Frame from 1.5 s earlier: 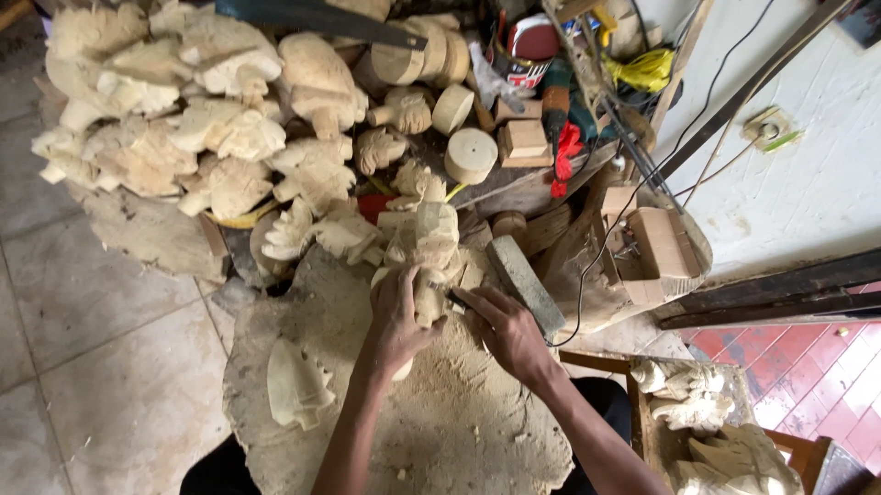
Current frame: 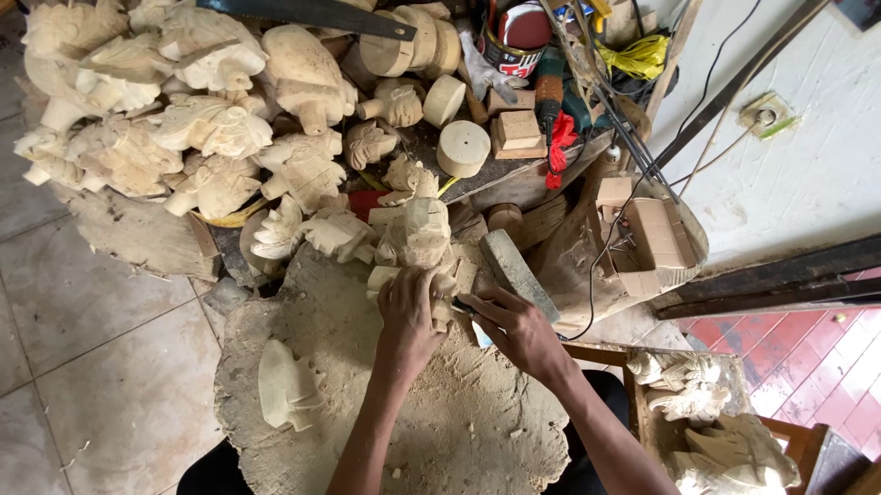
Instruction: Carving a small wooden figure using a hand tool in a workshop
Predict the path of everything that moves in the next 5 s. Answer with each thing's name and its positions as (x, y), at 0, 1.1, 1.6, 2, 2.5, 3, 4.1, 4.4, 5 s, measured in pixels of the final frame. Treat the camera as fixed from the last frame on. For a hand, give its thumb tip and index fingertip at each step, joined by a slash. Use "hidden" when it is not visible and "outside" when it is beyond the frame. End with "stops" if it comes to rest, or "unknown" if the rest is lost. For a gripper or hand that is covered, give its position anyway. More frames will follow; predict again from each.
small carved wooden figure: (436, 298) (429, 294) (421, 291) (421, 292) (421, 291) (420, 292) (412, 292) stops
corded rotary carving tool: (465, 308) (463, 316) (453, 320) (453, 320) (452, 316) (455, 313) (448, 319) stops
left hand: (447, 328)/(433, 269) (448, 322)/(425, 261) (440, 319)/(414, 259) (440, 319)/(411, 259) (441, 317)/(413, 259) (443, 318)/(413, 259) (432, 322)/(401, 260) stops
right hand: (474, 313)/(461, 298) (471, 325)/(454, 312) (462, 334)/(452, 318) (464, 330)/(451, 312) (460, 329)/(451, 313) (464, 325)/(454, 308) (455, 330)/(445, 311) (453, 328)/(443, 310) (449, 325)/(442, 307)

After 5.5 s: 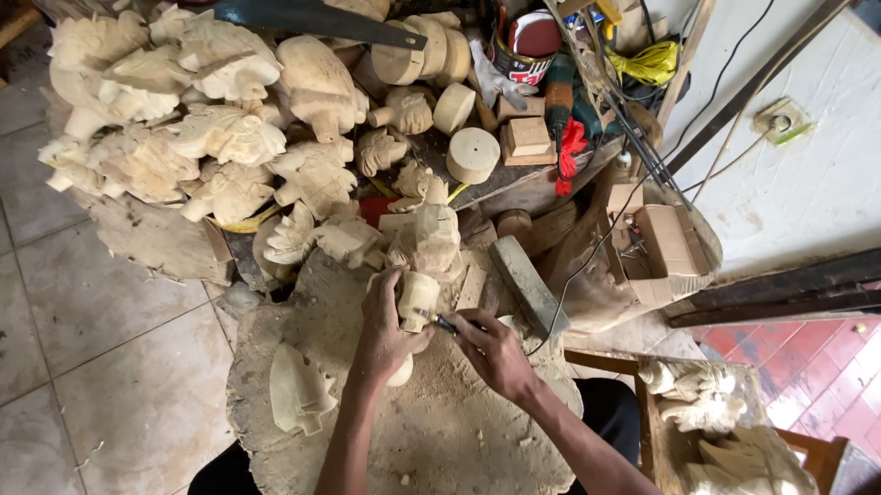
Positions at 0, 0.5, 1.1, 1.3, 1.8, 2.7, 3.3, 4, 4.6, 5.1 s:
corded rotary carving tool: (449, 326) (450, 322) (451, 319) (450, 320) (450, 319) (450, 324) (454, 313) (455, 314) (464, 317) (464, 317)
left hand: (433, 334)/(405, 271) (433, 333)/(403, 272) (440, 334)/(407, 272) (442, 334)/(407, 270) (442, 332)/(406, 267) (441, 329)/(405, 269) (439, 326)/(403, 269) (419, 334)/(408, 267) (437, 333)/(423, 271) (437, 333)/(424, 271)
right hand: (456, 339)/(451, 325) (457, 334)/(448, 317) (459, 331)/(450, 316) (458, 331)/(450, 317) (458, 329)/(450, 316) (457, 333)/(446, 319) (461, 324)/(449, 310) (462, 325)/(452, 306) stops

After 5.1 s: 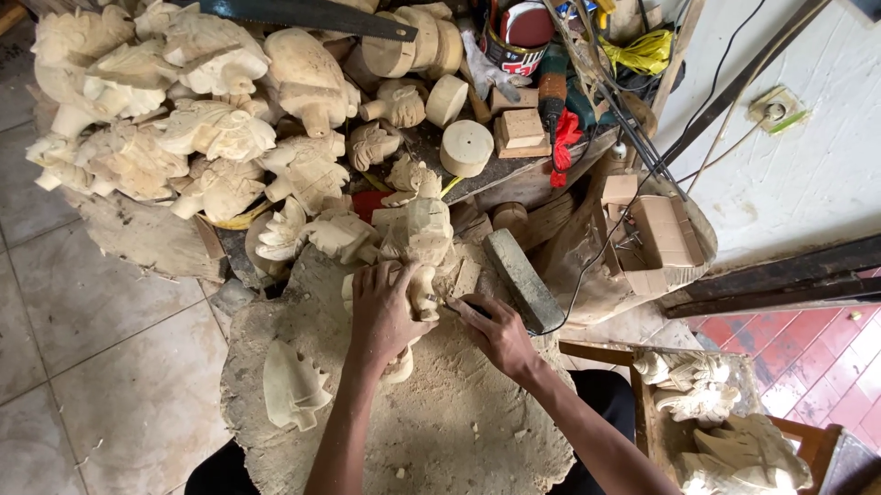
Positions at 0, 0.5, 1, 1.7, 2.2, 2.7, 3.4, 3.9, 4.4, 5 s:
right hand: (465, 319)/(452, 303) (463, 323)/(453, 314) (466, 321)/(455, 313) (469, 321)/(458, 312) (466, 326)/(452, 313) (465, 325)/(455, 318) (464, 327)/(453, 318) (466, 332)/(459, 325) stops

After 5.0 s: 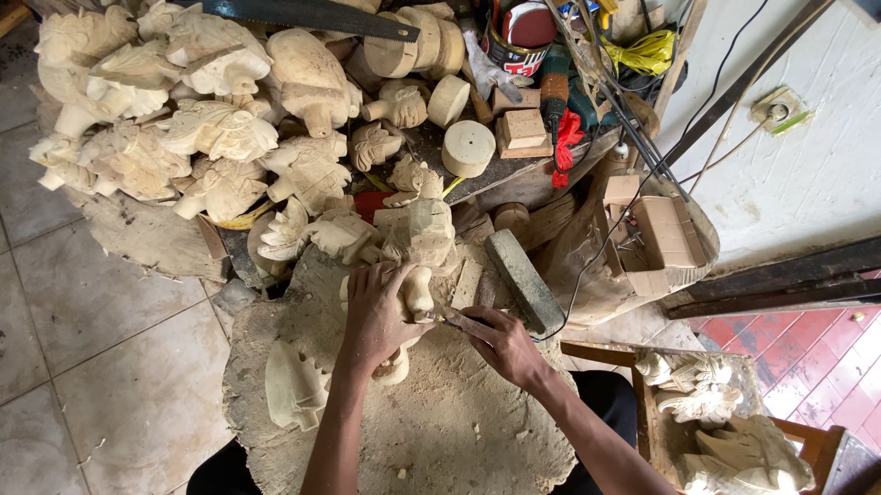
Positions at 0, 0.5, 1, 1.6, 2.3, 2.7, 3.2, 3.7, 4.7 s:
corded rotary carving tool: (460, 319) (459, 319) (459, 319) (458, 318) (459, 312) (457, 297) (460, 287) stops
right hand: (469, 335)/(461, 330) (467, 333)/(456, 324) (468, 333)/(457, 325) (464, 332)/(457, 326) (471, 324)/(456, 310) (462, 308)/(450, 294) (464, 298)/(451, 288) (464, 297)/(452, 288) (465, 308)/(451, 293)

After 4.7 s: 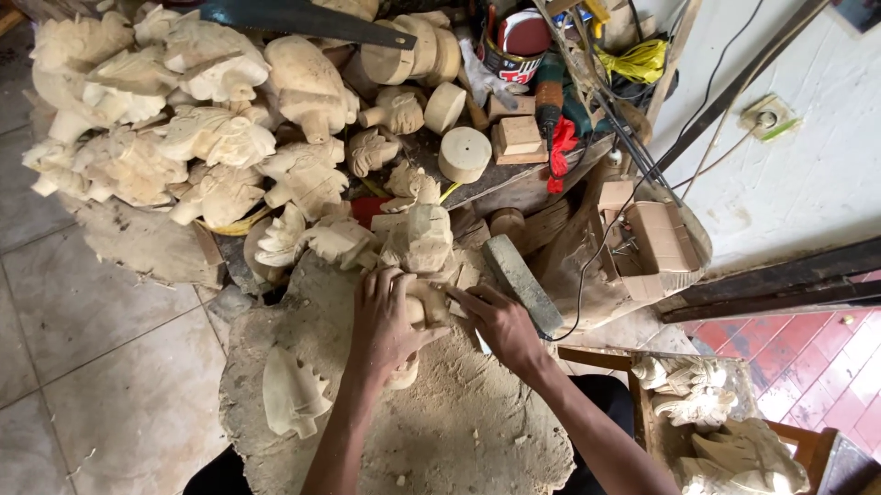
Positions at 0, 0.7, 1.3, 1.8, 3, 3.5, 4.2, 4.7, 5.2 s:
right hand: (465, 314)/(450, 299) (469, 306)/(457, 300) (466, 312)/(451, 302) (466, 306)/(451, 299) (470, 310)/(459, 301) (474, 306)/(457, 304) (473, 290)/(453, 300) (467, 283)/(439, 290) (462, 287)/(435, 293)

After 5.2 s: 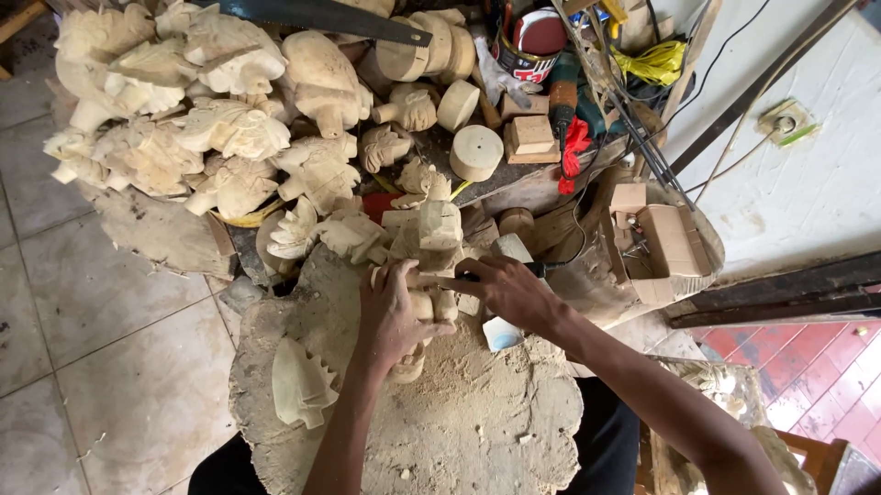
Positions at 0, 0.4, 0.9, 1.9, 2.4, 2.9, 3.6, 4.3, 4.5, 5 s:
corded rotary carving tool: (467, 281) (472, 285) (482, 288) (480, 294) (479, 308) (488, 294) (503, 289) (482, 301) (476, 299) (477, 309)
right hand: (471, 282)/(445, 288) (477, 292)/(457, 296) (492, 298)/(471, 293) (488, 309)/(469, 296) (484, 314)/(468, 302) (490, 306)/(481, 287) (505, 301)/(498, 280) (486, 307)/(472, 293) (485, 305)/(468, 292) (481, 316)/(470, 307)

